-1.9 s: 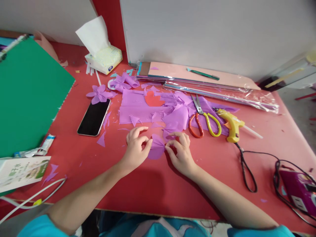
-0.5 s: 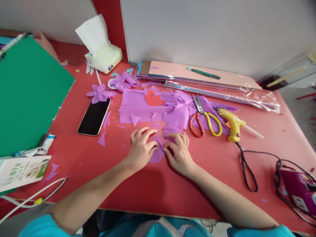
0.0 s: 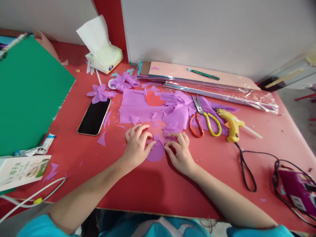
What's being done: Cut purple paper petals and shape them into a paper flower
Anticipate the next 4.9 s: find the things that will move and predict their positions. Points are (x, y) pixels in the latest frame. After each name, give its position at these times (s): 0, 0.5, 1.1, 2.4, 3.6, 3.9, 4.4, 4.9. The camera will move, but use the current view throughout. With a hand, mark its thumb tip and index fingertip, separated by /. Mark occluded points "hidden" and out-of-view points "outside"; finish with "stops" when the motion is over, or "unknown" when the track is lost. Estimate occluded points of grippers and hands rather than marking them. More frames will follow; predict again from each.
purple paper petal cluster: (157, 148) (156, 149) (158, 155) (157, 157) (160, 140) (157, 142) (159, 142) (158, 150)
left hand: (153, 141)/(152, 140) (149, 139)/(145, 148) (158, 149)/(159, 151) (156, 148)/(158, 150) (153, 139)/(151, 145) (150, 140)/(147, 151) (157, 145)/(152, 153) (158, 148)/(157, 150)

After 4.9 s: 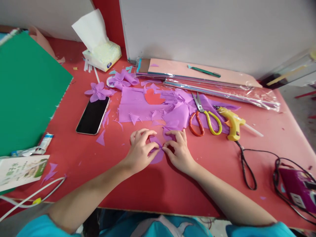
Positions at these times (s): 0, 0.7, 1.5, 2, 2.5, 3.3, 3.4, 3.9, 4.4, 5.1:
purple paper petal cluster: (157, 149) (157, 149) (157, 150) (157, 154) (156, 155) (157, 154) (157, 154) (157, 145) (160, 138) (158, 144)
left hand: (158, 147)/(157, 149) (155, 144)/(154, 147) (154, 145)/(153, 145) (158, 147)/(158, 149) (158, 147)/(159, 149) (156, 147)/(159, 149) (156, 147)/(159, 148) (156, 143)/(157, 138) (154, 139)/(150, 145) (151, 144)/(148, 151)
right hand: (165, 146)/(164, 148) (165, 146)/(164, 148) (165, 146)/(164, 148) (163, 146)/(163, 149) (163, 150)/(161, 151) (164, 148)/(162, 148) (164, 148)/(162, 147) (167, 146)/(165, 147) (171, 143)/(168, 145) (167, 144)/(166, 147)

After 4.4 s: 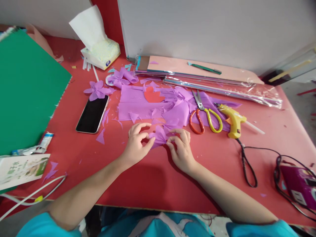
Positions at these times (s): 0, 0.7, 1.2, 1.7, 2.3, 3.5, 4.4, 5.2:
purple paper petal cluster: (159, 136) (157, 142) (157, 153) (157, 154) (157, 154) (156, 141) (157, 143) (157, 144)
left hand: (154, 137)/(149, 143) (151, 142)/(148, 149) (159, 146)/(159, 147) (158, 145)/(159, 148) (157, 146)/(159, 148) (150, 133)/(148, 141) (156, 145)/(156, 147) (157, 143)/(158, 145)
right hand: (171, 141)/(168, 143) (167, 142)/(166, 145) (163, 145)/(163, 147) (163, 149)/(162, 149) (164, 147)/(163, 147) (168, 144)/(167, 146) stops

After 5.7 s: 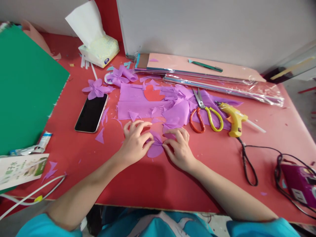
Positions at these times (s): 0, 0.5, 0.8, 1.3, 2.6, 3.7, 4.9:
purple paper petal cluster: (156, 144) (157, 143) (155, 144) (156, 146) (156, 150) (156, 150) (157, 146)
left hand: (151, 139)/(151, 141) (151, 137)/(150, 142) (145, 136)/(141, 145) (157, 143)/(158, 142) (157, 144)/(160, 145) (156, 143)/(159, 143) (160, 146)/(162, 146)

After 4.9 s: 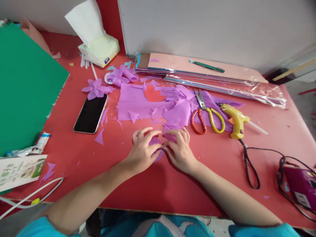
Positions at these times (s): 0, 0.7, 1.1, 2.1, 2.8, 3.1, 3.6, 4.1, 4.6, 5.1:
left hand: (161, 148)/(162, 148) (161, 147)/(160, 149) (159, 145)/(158, 149) (160, 145)/(159, 147) (154, 138)/(152, 138) (153, 137)/(153, 142) (156, 142)/(151, 150) (150, 137)/(146, 144) (158, 148)/(160, 148) (159, 148)/(160, 149)

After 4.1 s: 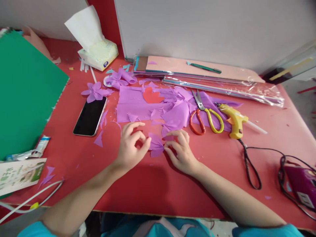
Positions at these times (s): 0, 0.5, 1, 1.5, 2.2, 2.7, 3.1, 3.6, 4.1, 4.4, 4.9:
purple paper petal cluster: (157, 145) (157, 152) (156, 152) (157, 153) (156, 153) (155, 152) (155, 152) (156, 149) (157, 146) stops
left hand: (149, 138)/(145, 146) (157, 149)/(159, 150) stops
right hand: (167, 146)/(165, 147) (164, 148)/(162, 150) (163, 150)/(162, 149) (164, 149)/(161, 149) (162, 149)/(164, 151) (162, 150)/(162, 149) (161, 150)/(161, 149) (164, 148)/(162, 150) stops

